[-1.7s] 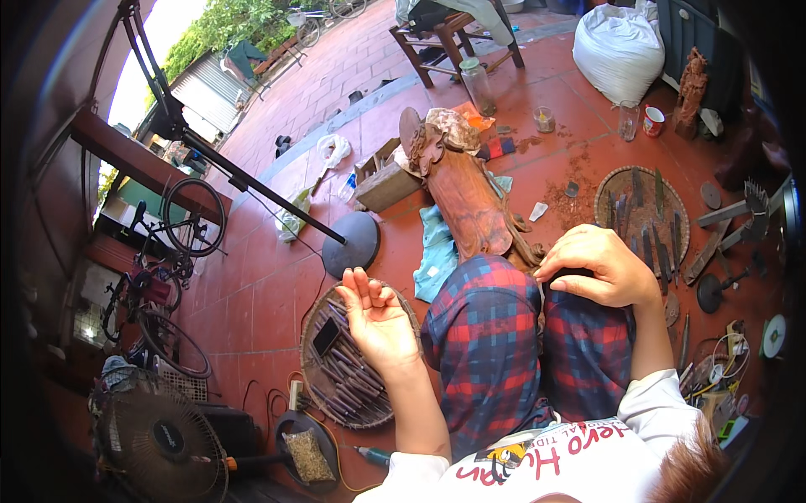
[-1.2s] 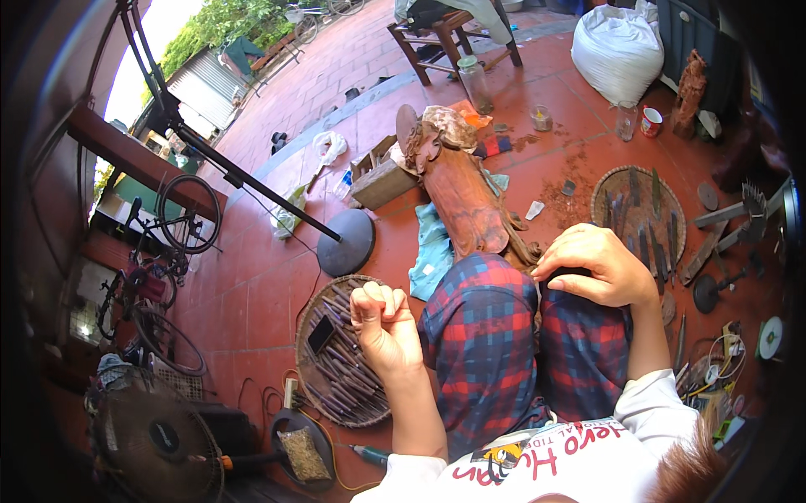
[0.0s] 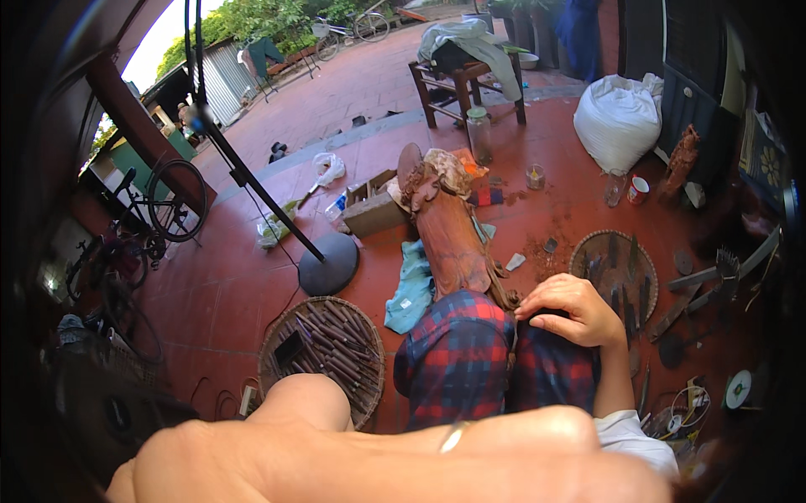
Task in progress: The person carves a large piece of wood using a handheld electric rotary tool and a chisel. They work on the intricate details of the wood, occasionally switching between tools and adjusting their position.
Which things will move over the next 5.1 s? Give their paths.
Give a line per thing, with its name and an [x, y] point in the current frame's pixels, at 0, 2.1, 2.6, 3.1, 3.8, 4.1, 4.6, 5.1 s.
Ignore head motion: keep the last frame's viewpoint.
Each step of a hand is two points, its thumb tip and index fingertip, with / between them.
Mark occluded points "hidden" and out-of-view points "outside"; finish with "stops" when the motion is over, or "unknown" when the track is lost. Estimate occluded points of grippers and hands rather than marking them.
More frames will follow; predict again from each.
right hand: [533, 328]/[525, 317] [684, 394]/[687, 338] [694, 328]/[687, 278] [573, 148]/[565, 143] [557, 349]/[554, 345] [549, 385]/[552, 378] [570, 381]/[573, 382] [562, 380]/[568, 376]

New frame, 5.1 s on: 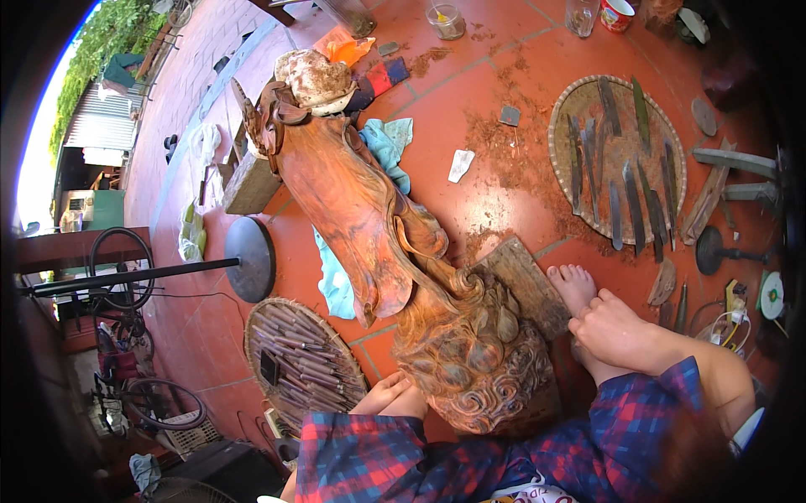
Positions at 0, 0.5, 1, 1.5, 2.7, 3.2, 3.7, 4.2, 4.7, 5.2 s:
flat steel chisel blade: [669, 191] [669, 191] [669, 191] [669, 191] [670, 169] [662, 141] [524, 291] [554, 285] [638, 183] [661, 169]
left hand: [409, 376]/[417, 382] [404, 377]/[404, 384] [396, 368]/[396, 379] [394, 367]/[387, 380] [386, 343]/[373, 353] [394, 367]/[386, 372] [479, 413]/[498, 389] [438, 424]/[452, 407] [414, 396]/[418, 396] [414, 398]/[410, 391]
right hand: [580, 339]/[587, 329] [625, 225]/[627, 229] [572, 185]/[581, 190] [602, 177]/[608, 181] [669, 198]/[668, 198] [665, 134]/[659, 100] [556, 225]/[507, 286] [540, 300]/[516, 280] [628, 177]/[622, 198] [648, 183]/[650, 188]

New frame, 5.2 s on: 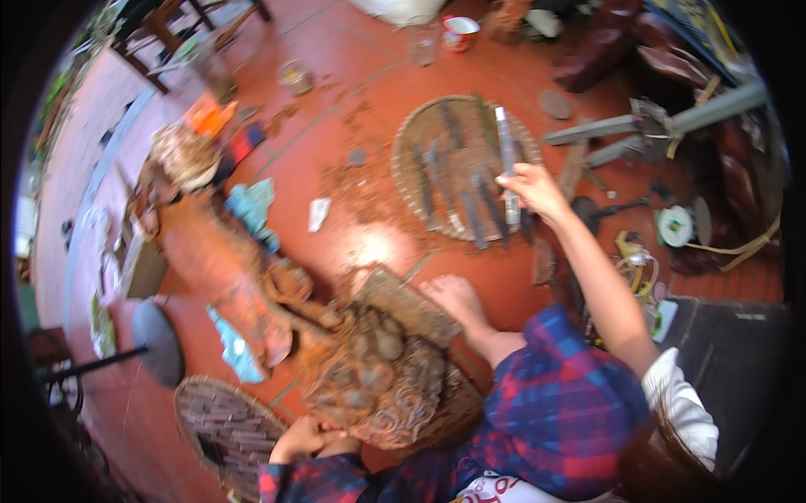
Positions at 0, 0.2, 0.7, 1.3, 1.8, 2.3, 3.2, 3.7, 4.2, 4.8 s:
flat steel chisel blade: [508, 166] [526, 173] [519, 176] [529, 183] stops
olive green electric rotary tool: [573, 272] [573, 272] [573, 272] [573, 272] [573, 274] [573, 276] [521, 287] [470, 290] [474, 261] [465, 289]
brown-tipped sanding bit: hidden hidden hidden hidden hidden hidden [479, 258] [417, 270] [428, 236] [444, 256]
left hand: [342, 437]/[337, 432] [344, 434]/[337, 429] [343, 432]/[333, 428] [341, 436]/[333, 431] [329, 431]/[324, 425] [326, 428]/[315, 422] [348, 434]/[340, 431] [491, 301]/[462, 317] [521, 251]/[498, 268] [512, 291]/[477, 297]
right hand: [498, 182]/[502, 186] [525, 189]/[533, 189] [523, 190]/[531, 181] [453, 311]/[439, 289] [532, 266]/[541, 280] [567, 287]/[573, 277] [531, 307]/[522, 287] [478, 317]/[477, 287] [483, 293]/[494, 260] [469, 332]/[467, 307]

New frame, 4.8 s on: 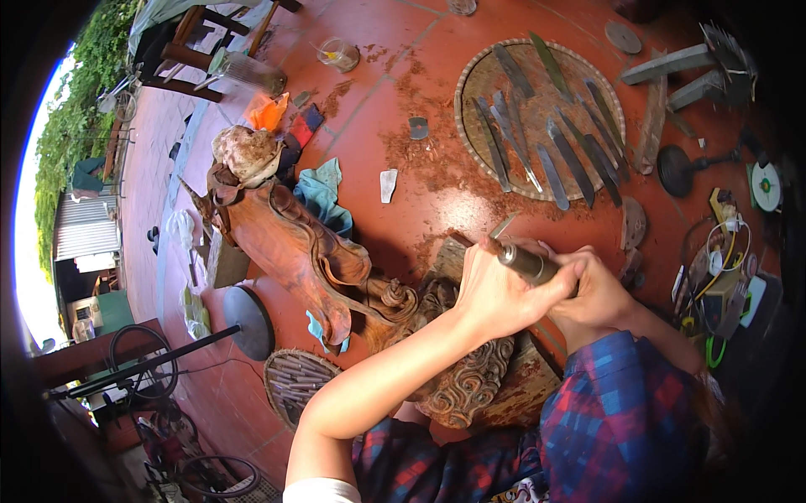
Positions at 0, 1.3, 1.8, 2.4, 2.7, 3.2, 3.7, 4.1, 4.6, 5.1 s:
olive green electric rotary tool: [529, 264] [530, 280] [524, 283] [520, 285] [526, 275] [522, 279] [502, 272] [522, 279] [513, 257] [468, 269]
brown-tipped sanding bit: [501, 229] [676, 68] [704, 55] hidden hidden hidden hidden hidden hidden hidden
thin metal carving bit: hidden hidden hidden hidden [550, 237] [532, 254] [497, 178] hidden hidden hidden
left hand: [578, 270]/[540, 275] [526, 285]/[511, 290] [525, 289]/[507, 289] [527, 288]/[514, 291] [533, 279]/[522, 285] [530, 284]/[526, 282] [543, 231]/[545, 245] [518, 194]/[554, 154] [490, 171]/[507, 178] [434, 190]/[452, 197]
right hand: [531, 315]/[531, 285] [676, 74]/[678, 65] [705, 68]/[712, 61] unknown

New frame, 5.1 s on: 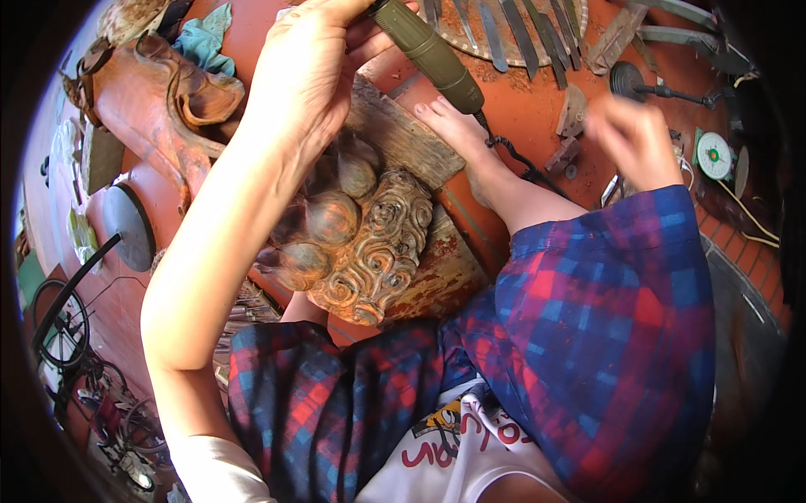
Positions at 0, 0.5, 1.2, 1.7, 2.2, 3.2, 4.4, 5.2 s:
olive green electric rotary tool: [428, 55] [435, 88] [438, 111] [414, 96] [415, 107] [519, 79] [251, 14] [237, 32]
thin metal carving bit: hidden hidden hidden [338, 7] [345, 17] outside hidden [208, 113]
left hand: outside outside/[416, 7] [381, 8]/[393, 16] [355, 20]/[376, 26] [365, 33]/[383, 38] outside/[445, 1] [352, 201]/[234, 114] [348, 164]/[232, 105]
right hand: [599, 132]/[594, 128] [460, 253]/[470, 253] [555, 212]/[565, 225] [646, 249]/[657, 256] [638, 251]/[659, 249] [417, 111]/[403, 3] [212, 112]/[232, 78] [215, 116]/[233, 82]

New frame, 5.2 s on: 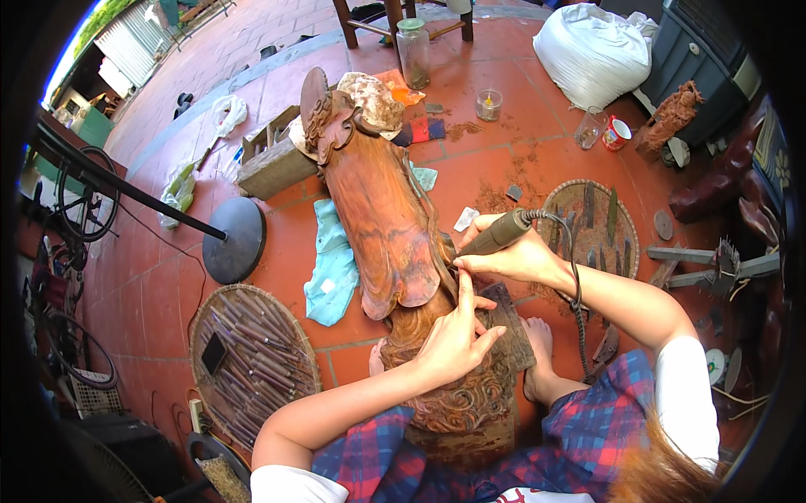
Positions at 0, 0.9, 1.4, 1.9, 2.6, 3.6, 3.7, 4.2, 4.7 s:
olive green electric rotary tool: [495, 235] [491, 244] [492, 250] [495, 257] [502, 253] [488, 275] [488, 277] [491, 283] [497, 276]
left hand: [498, 330]/[454, 264] [495, 333]/[453, 266] [496, 336]/[458, 270] [496, 339]/[460, 274] [491, 342]/[459, 275] stops
right hand: [461, 267]/[471, 255] [460, 269]/[469, 257] [464, 272]/[471, 257] [467, 277]/[473, 263] [473, 277]/[480, 264] [469, 288]/[464, 266] [468, 289]/[463, 266] [468, 291]/[465, 271] [473, 289]/[469, 267]

